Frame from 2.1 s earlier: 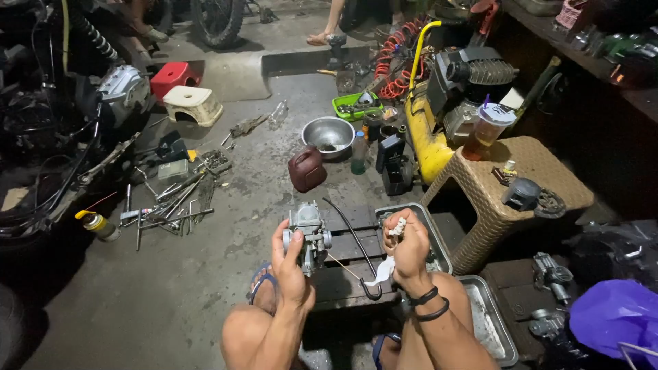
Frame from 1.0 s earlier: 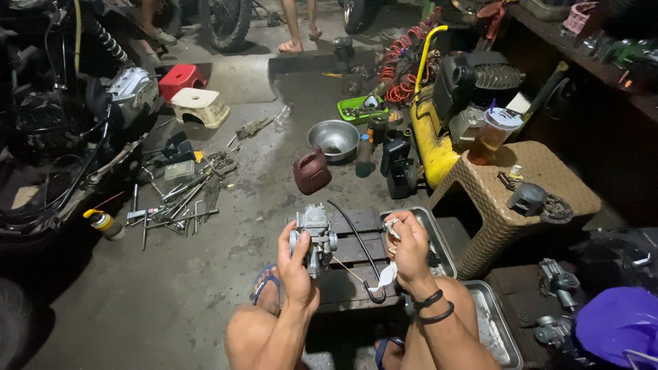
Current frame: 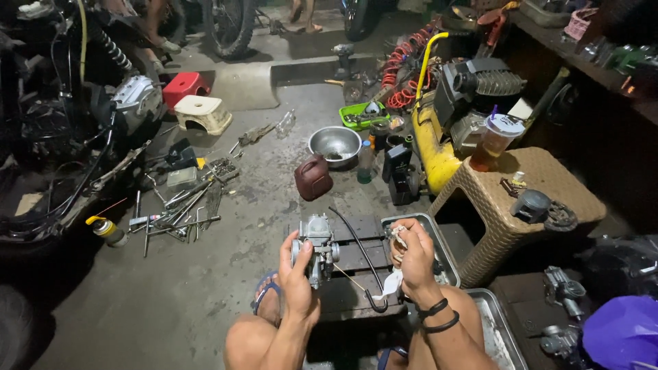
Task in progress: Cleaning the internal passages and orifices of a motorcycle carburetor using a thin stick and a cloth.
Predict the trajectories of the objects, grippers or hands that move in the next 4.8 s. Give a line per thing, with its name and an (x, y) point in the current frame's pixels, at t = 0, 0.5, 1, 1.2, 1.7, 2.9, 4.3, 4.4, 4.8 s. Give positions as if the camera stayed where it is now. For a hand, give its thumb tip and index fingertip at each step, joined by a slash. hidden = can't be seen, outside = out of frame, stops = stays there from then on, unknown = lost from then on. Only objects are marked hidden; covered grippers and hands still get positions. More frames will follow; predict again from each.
gray metal carburetor: (319, 246) (319, 246) (320, 246) (319, 246) (333, 242) (262, 230) (323, 211) (330, 211) (340, 216)
dirty white cloth: (396, 257) (397, 255) (396, 256) (392, 256) (394, 237) (349, 220) (354, 199) stops
thin wooden stick: (350, 277) (350, 277) (350, 277) (350, 277) (350, 277) (350, 277) (437, 168) (431, 178) (433, 181)
left hand: (308, 243)/(299, 230) (308, 243)/(299, 231) (308, 243)/(300, 231) (308, 243)/(299, 230) (335, 245)/(317, 221) (240, 226)/(256, 220) (338, 215)/(316, 191) (342, 216)/(322, 192) (353, 222)/(330, 199)
right hand: (402, 231)/(394, 232) (400, 231)/(393, 232) (400, 232)/(392, 233) (397, 230)/(389, 231) (407, 214)/(389, 199) (359, 217)/(348, 212) (413, 173)/(397, 174) (408, 182)/(394, 185) (361, 201)/(357, 205)

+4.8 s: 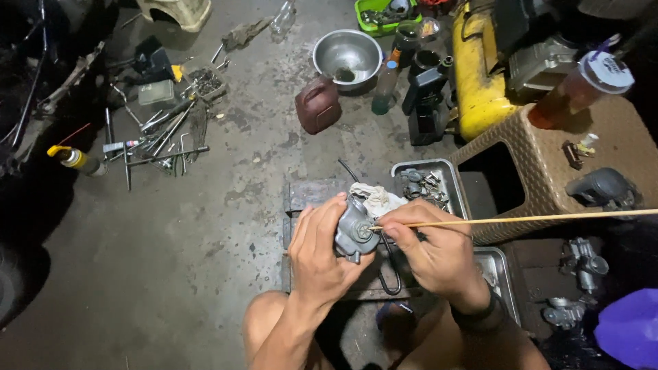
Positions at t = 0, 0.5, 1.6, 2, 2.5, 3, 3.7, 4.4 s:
gray metal carburetor: (356, 231) (339, 221) (349, 225) (355, 225) (345, 224) (339, 224) (344, 225) (352, 224)
thin wooden stick: (514, 219) (491, 228) (495, 241) (499, 239) (487, 252) (466, 281) (468, 283) (480, 236)
left hand: (373, 240)/(343, 205) (356, 224)/(329, 194) (363, 230)/(344, 198) (369, 232)/(351, 197) (359, 234)/(341, 197) (355, 232)/(335, 196) (355, 234)/(337, 199) (362, 229)/(347, 198)
right hand: (390, 224)/(383, 222) (377, 218)/(380, 219) (372, 215)/(370, 222) (377, 212)/(375, 217) (365, 218)/(364, 224) (357, 225)/(357, 227) (363, 223)/(366, 227) (372, 217)/(377, 219)

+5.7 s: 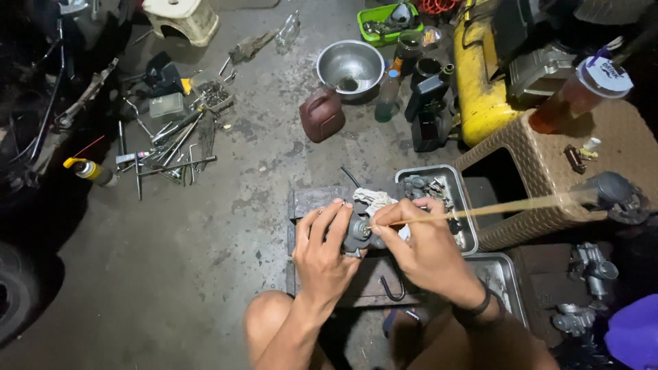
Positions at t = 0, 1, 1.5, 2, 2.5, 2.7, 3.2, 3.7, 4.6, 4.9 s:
thin wooden stick: (479, 211) (475, 230) (509, 213) (501, 257) (506, 243) (501, 235) (493, 290) (466, 277) (483, 187) (499, 231)
right hand: (378, 228)/(379, 228) (377, 223)/(380, 221) (386, 222)/(390, 221) (370, 230)/(377, 230) (377, 231)/(383, 231) (380, 237)/(385, 235) (377, 231)/(382, 235) (381, 232)/(384, 236) (387, 230)/(393, 226) (382, 232)/(387, 230)

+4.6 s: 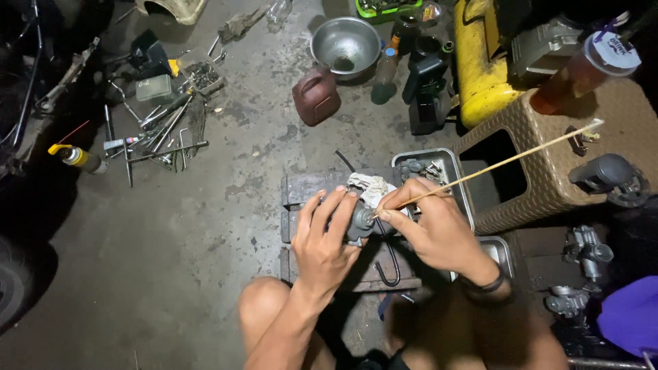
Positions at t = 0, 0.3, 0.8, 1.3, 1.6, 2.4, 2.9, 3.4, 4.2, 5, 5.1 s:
gray metal carburetor: (361, 220) (356, 218) (361, 218) (360, 217) (349, 214) (356, 217) (364, 219) (355, 219) (360, 223) stops
thin wooden stick: (485, 170) (501, 215) (464, 262) (488, 169) (507, 216) (494, 235) (498, 210) (486, 236) (485, 221) (486, 248) (487, 250)
left hand: (377, 236)/(357, 194) (377, 231)/(351, 192) (380, 228)/(357, 191) (377, 226)/(356, 190) (371, 223)/(339, 189) (374, 226)/(349, 192) (379, 228)/(359, 194) (369, 227)/(348, 192) (369, 232)/(363, 199) stops
right hand: (385, 215)/(390, 211) (379, 217)/(384, 215) (380, 215)/(383, 219) (385, 209)/(390, 205) (378, 215)/(387, 213) (378, 216)/(383, 216) (386, 218)/(392, 218) (374, 223)/(380, 221) (380, 221)/(381, 221) (384, 221)/(388, 222) (381, 220)/(387, 222)

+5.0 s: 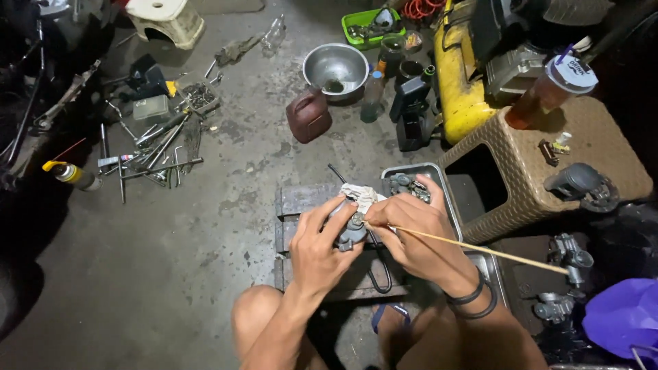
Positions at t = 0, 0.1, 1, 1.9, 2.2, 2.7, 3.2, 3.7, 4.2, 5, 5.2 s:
thin wooden stick: (466, 246) (466, 248) (455, 270) (465, 238) (473, 215) (469, 213) (489, 219) (489, 252) (486, 220) (485, 234) (479, 208)

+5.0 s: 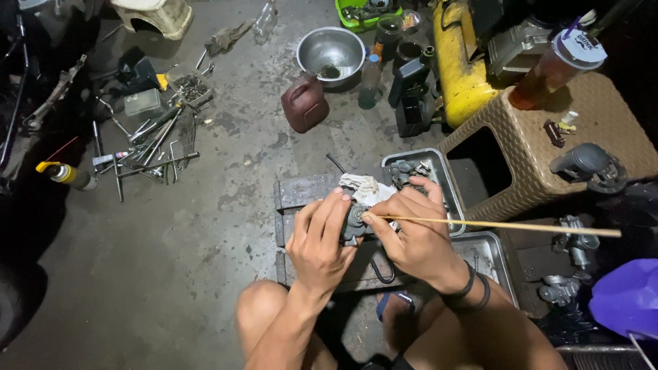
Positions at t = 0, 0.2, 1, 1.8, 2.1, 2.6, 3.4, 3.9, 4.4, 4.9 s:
gray metal carburetor: (355, 221) (357, 221) (358, 224) (350, 224) (351, 228) (354, 230) (361, 229) (362, 232) stops
thin wooden stick: (491, 224) (485, 196) (493, 201) (493, 239) (495, 240) (487, 194) (478, 242) (506, 184) (510, 232) (501, 261)
left hand: (369, 235)/(348, 196) (366, 238)/(349, 198) (364, 242)/(351, 199) (368, 230)/(346, 199) (373, 235)/(349, 200) (372, 238)/(353, 204) (372, 234)/(359, 204) (379, 239)/(361, 206) (377, 237)/(362, 205) (374, 244)/(366, 209)
right hand: (365, 212)/(371, 217) (368, 213)/(372, 215) (371, 218)/(373, 217) (362, 219)/(362, 217) (363, 219)/(365, 220) (365, 222)/(367, 223) (374, 219)/(376, 219) (382, 221)/(380, 221) (377, 220)/(372, 220) (381, 231)/(371, 230)

